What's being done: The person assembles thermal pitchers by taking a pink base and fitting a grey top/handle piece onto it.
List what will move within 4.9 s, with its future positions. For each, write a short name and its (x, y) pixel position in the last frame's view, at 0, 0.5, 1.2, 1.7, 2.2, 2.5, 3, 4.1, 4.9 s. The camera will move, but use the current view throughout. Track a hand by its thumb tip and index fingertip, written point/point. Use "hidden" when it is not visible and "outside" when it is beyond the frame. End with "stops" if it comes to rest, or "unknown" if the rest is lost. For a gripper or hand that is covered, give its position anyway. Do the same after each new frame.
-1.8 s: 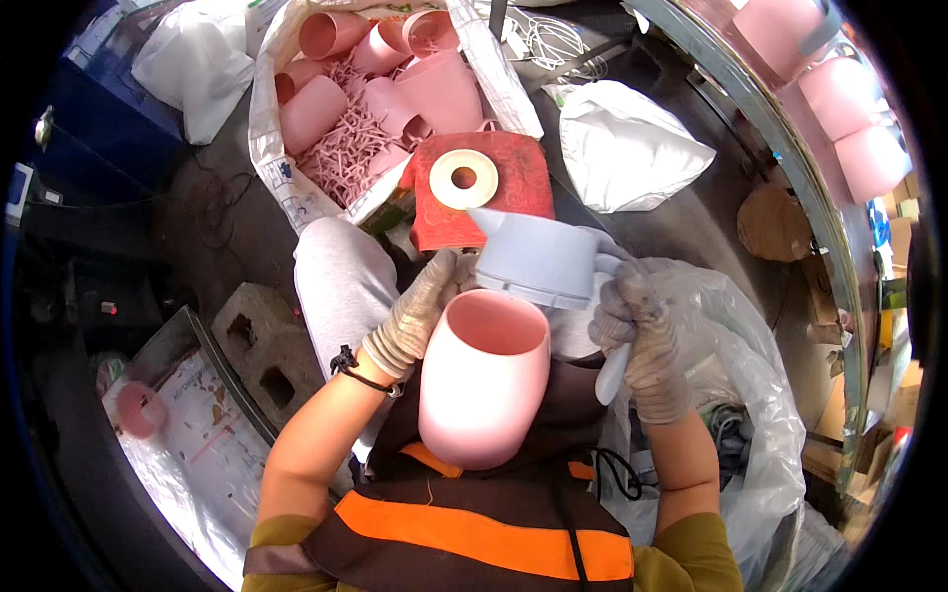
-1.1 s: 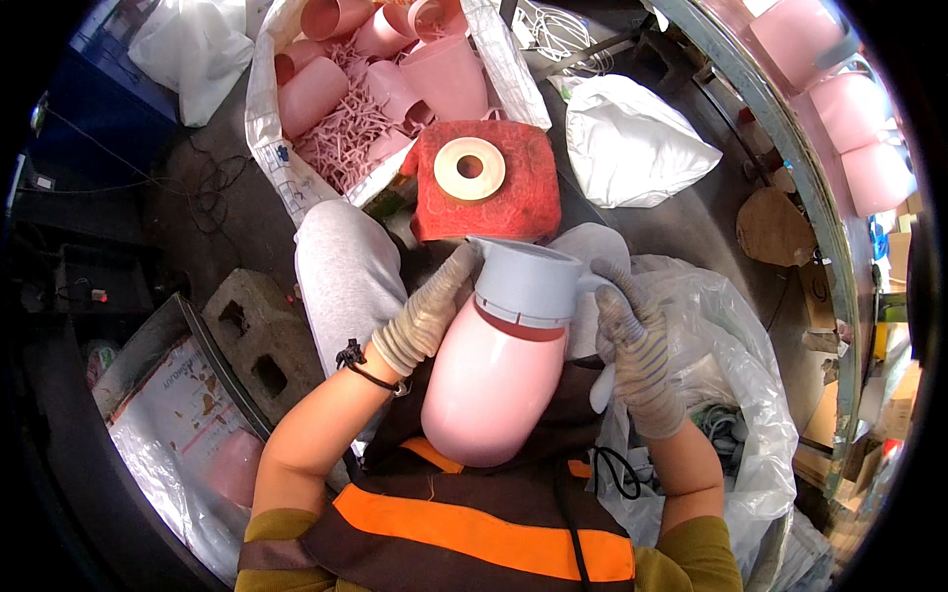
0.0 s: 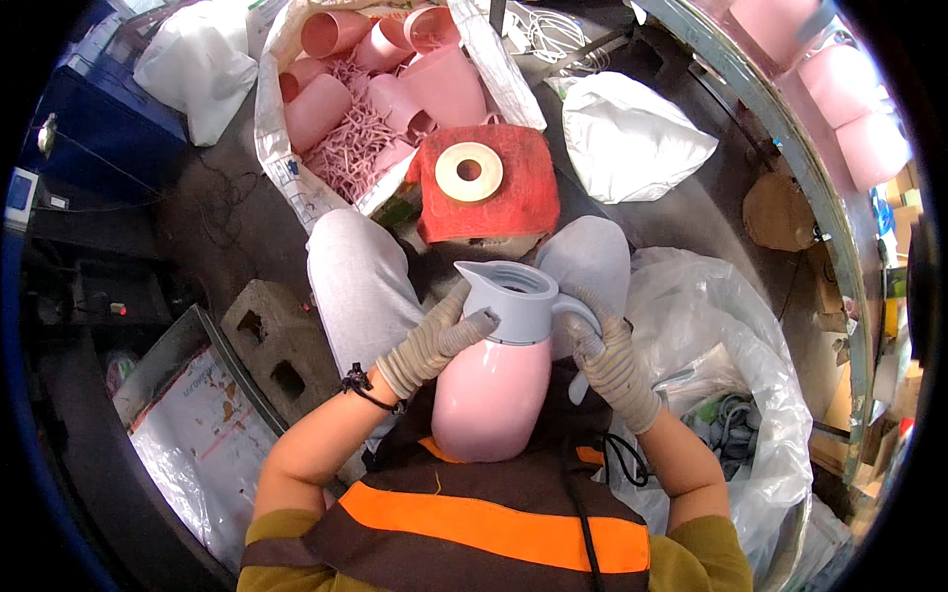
pink pitcher base: (490, 397) (496, 386) (507, 392) (493, 300) (509, 378) (515, 317) (537, 334) (547, 348) (561, 335)
grey pitcher top with handle: (514, 300) (522, 294) (562, 320) (570, 246) (527, 296) (665, 188) (749, 189) (881, 330) (881, 330)
cream ring-shaped disc: (468, 170) (473, 167) (462, 326) (455, 217) (496, 238) (492, 205) (497, 224) (486, 220) (480, 160)
left hand: (495, 316)/(500, 279) (467, 205)/(470, 170) (472, 339)/(483, 344) (470, 227)/(475, 236) (471, 265)/(496, 265) (468, 225)/(495, 210) (470, 260)/(486, 239) (453, 229)/(432, 239) (482, 195)/(468, 157)
right hand: (567, 323)/(566, 294) (578, 317)/(575, 294) (614, 357)/(613, 326) (621, 290)/(625, 252) (635, 278)/(594, 285) (692, 230)/(658, 171) (727, 263)/(706, 225) (806, 378)/(823, 373) (641, 447)/(651, 446)

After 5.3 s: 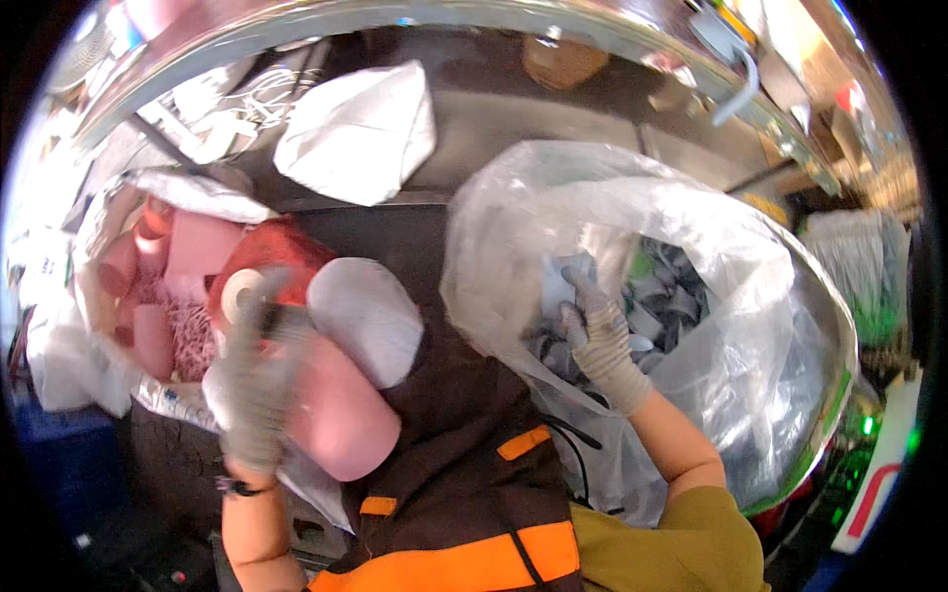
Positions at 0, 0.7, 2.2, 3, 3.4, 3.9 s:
pink pitcher base: (341, 407) (311, 404) (373, 437) (373, 443) (367, 453) (386, 444)
grey pitcher top with handle: (566, 286) (384, 297) (313, 340) (320, 359) (318, 372) (350, 362)
left hand: (307, 331)/(284, 286) (260, 322)/(262, 307) (279, 360)/(321, 334) (258, 364)/(320, 332) (275, 411)/(327, 352) (288, 365)/(289, 336)
right hand: (567, 311)/(571, 274) (430, 346)/(413, 260) (327, 304)/(331, 291) (331, 329)/(326, 309) (348, 347)/(337, 324) (378, 346)/(367, 323)

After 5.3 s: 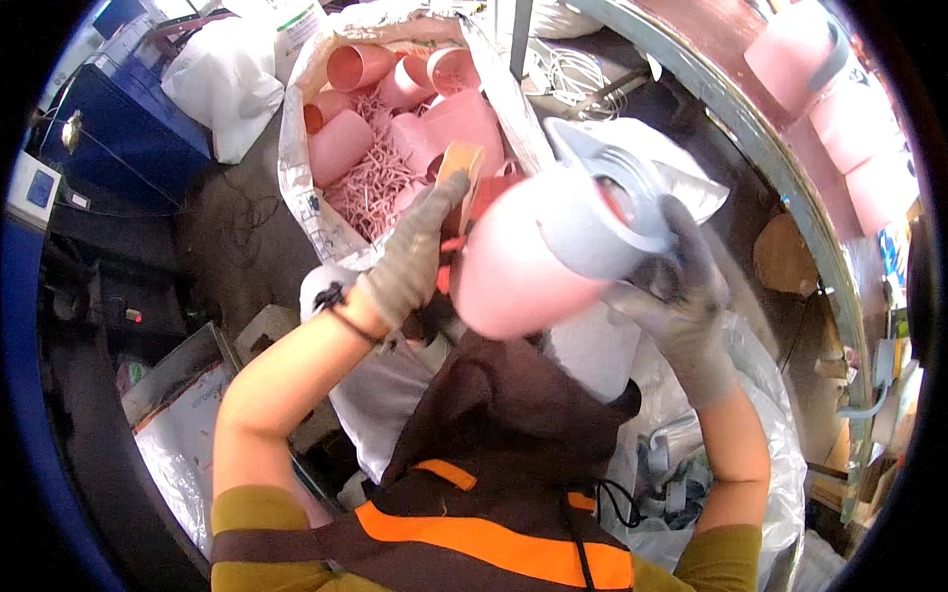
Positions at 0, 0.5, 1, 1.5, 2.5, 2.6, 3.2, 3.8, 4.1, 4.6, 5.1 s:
pink pitcher base: (521, 266) (505, 241) (510, 244) (511, 259) hidden hidden hidden hidden hidden hidden hidden
cream ring-shaped disc: (458, 181) (402, 119) (532, 130) (506, 160) (482, 211) stops
grey pitcher top with handle: (604, 204) (519, 184) (561, 193) (554, 217) hidden hidden hidden hidden hidden hidden hidden
pink pitcher base: hidden hidden hidden hidden (310, 512) (310, 512) (242, 462) (331, 469) (266, 441) (579, 391) (565, 413)
pink plastic sprue strip: hidden hidden hidden hidden hidden hidden (261, 420) (426, 472) (540, 190) hidden hidden
left hand: (463, 182)/(495, 188) (397, 117)/(415, 120) (555, 191)/(525, 132) (539, 207)/(503, 155) (260, 419)/(251, 422) (269, 444)/(266, 449) (264, 433)/(255, 434) (373, 475)/(387, 455) (202, 387)/(223, 411) (508, 346)/(512, 307) (526, 335)/(512, 337)
right hand: (602, 314)/(657, 204) (555, 219)/(573, 170) (557, 223)/(574, 175) (553, 213)/(565, 187) unknown

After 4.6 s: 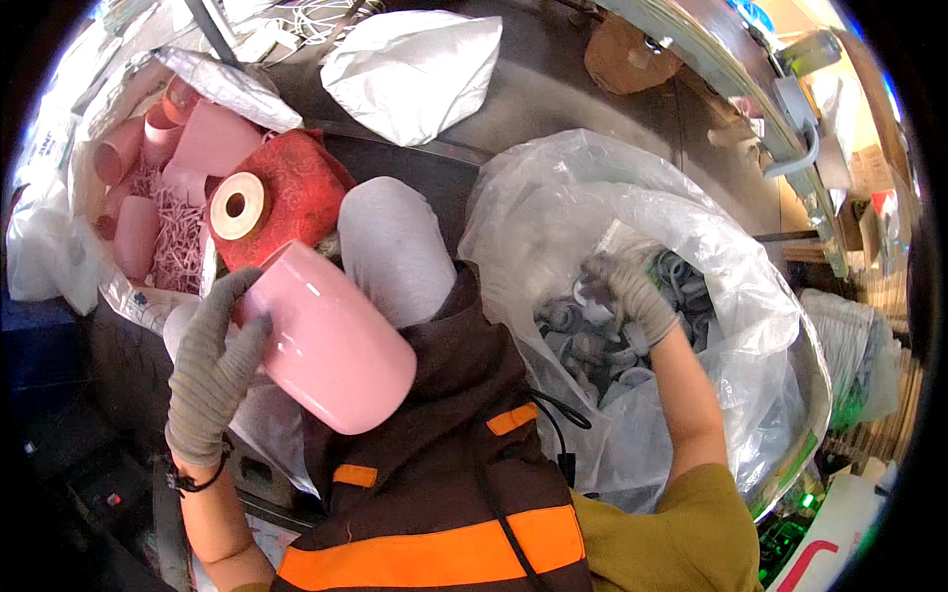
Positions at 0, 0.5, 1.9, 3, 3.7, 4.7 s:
cream ring-shaped disc: (237, 206) (237, 206) (237, 206) (237, 206) (237, 206) (295, 397)
pink pitcher base: (326, 337) (341, 365) (336, 428) (340, 433) (349, 428) (391, 404)
grey pitcher top with handle: hidden hidden (302, 313) (300, 334) (314, 329) (407, 300)
left hand: (266, 326)/(257, 285) (285, 302)/(288, 308) (221, 312)/(303, 280) (280, 366)/(311, 307) (306, 357)/(316, 301) (293, 404)/(316, 398)
right hand: (588, 269)/(579, 265) (559, 296)/(565, 277) (324, 284)/(320, 262) (337, 308)/(324, 279) (350, 304)/(337, 279) (457, 363)/(430, 248)

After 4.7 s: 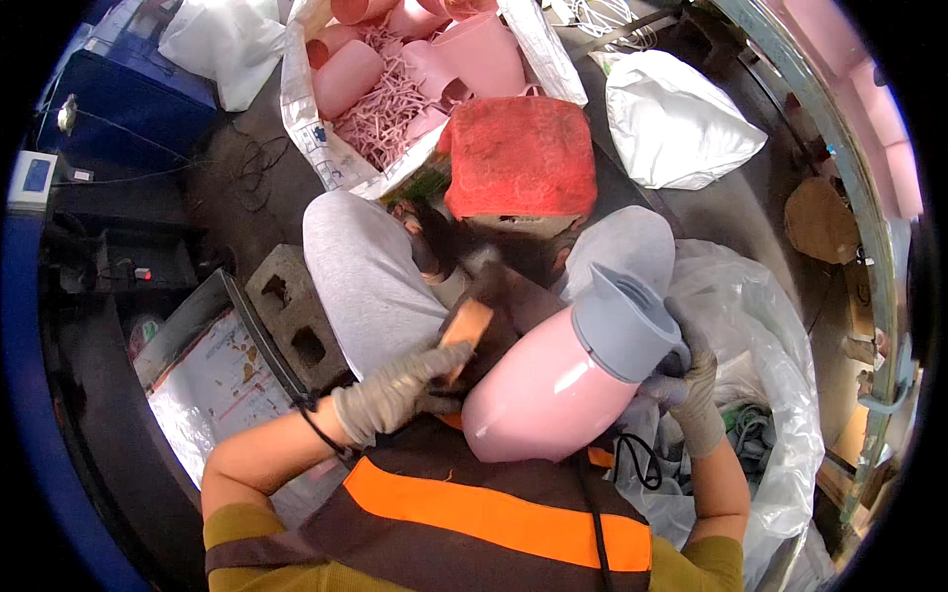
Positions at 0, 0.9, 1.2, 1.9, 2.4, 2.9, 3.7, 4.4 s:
cream ring-shaped disc: (465, 334) (468, 70) outside (472, 85) (481, 99) stops
pink pitcher base: (545, 394) (526, 141) (530, 151) (520, 151) (547, 173) (527, 351) (524, 352) (514, 378)
grey pitcher top with handle: (625, 326) (547, 90) (549, 90) (557, 101) (573, 108) (571, 229) (572, 246) (548, 281)
left hand: (465, 341)/(472, 344) (477, 85)/(483, 92) outside (498, 108)/(473, 88) (533, 88)/(552, 78) (508, 236)/(541, 243) (499, 224)/(551, 239) (515, 289)/(554, 277)
right hand: (634, 400)/(662, 299) (580, 156)/(599, 78) (592, 127)/(606, 109) (589, 141)/(611, 114) (613, 143)/(626, 119) (631, 241)/(612, 257) (627, 245)/(619, 250) (594, 300)/(600, 279)

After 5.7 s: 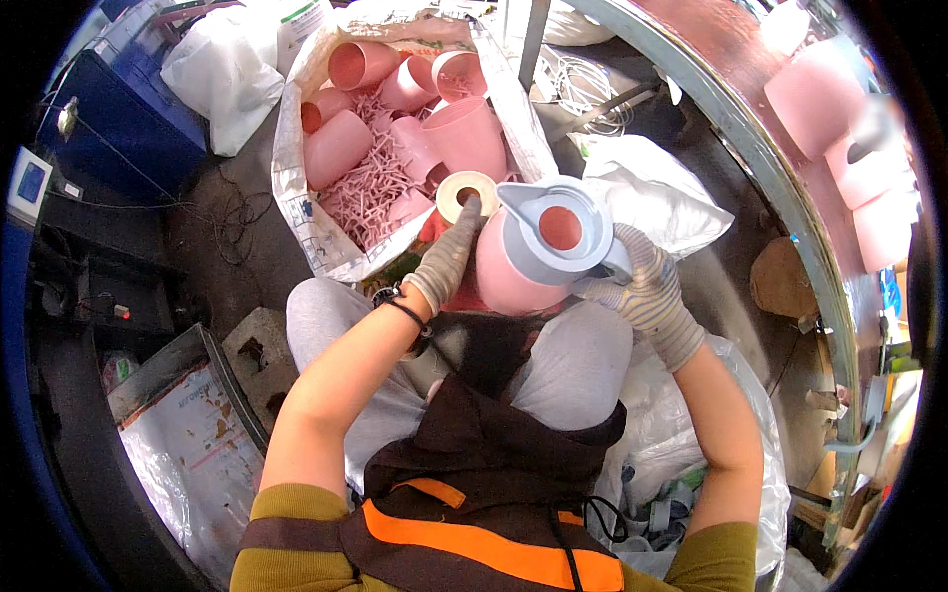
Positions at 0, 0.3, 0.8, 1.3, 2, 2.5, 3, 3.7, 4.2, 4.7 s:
cream ring-shaped disc: (467, 197) (478, 197) (429, 84) (587, 185) (552, 131) (489, 237) (496, 230) stops
pink pitcher base: (515, 274) (514, 273) (518, 273) (528, 288) (543, 283) (837, 173) hidden hidden hidden hidden
grey pitcher top with handle: (557, 231) (546, 223) (540, 222) (583, 246) (570, 221) hidden hidden hidden hidden hidden
pink pitcher base: (262, 493) (262, 493) (262, 493) (262, 493) (262, 493) (262, 493) (262, 493) (272, 463) (391, 502) (367, 466)
pink plastic sprue strip: hidden hidden hidden hidden hidden hidden hidden (255, 442) (413, 508) hidden
left hand: (474, 194)/(505, 209) (480, 196)/(480, 177) (477, 110)/(439, 70) (622, 231)/(588, 154) (578, 150)/(553, 101) (493, 238)/(481, 193) (273, 468)/(262, 461) (239, 455)/(229, 451) (387, 534)/(375, 515) (286, 420)/(280, 428)
right hand: (577, 291)/(606, 233) (570, 283)/(595, 224) (581, 265)/(594, 230) (576, 258)/(588, 231) (613, 264)/(632, 229) unknown

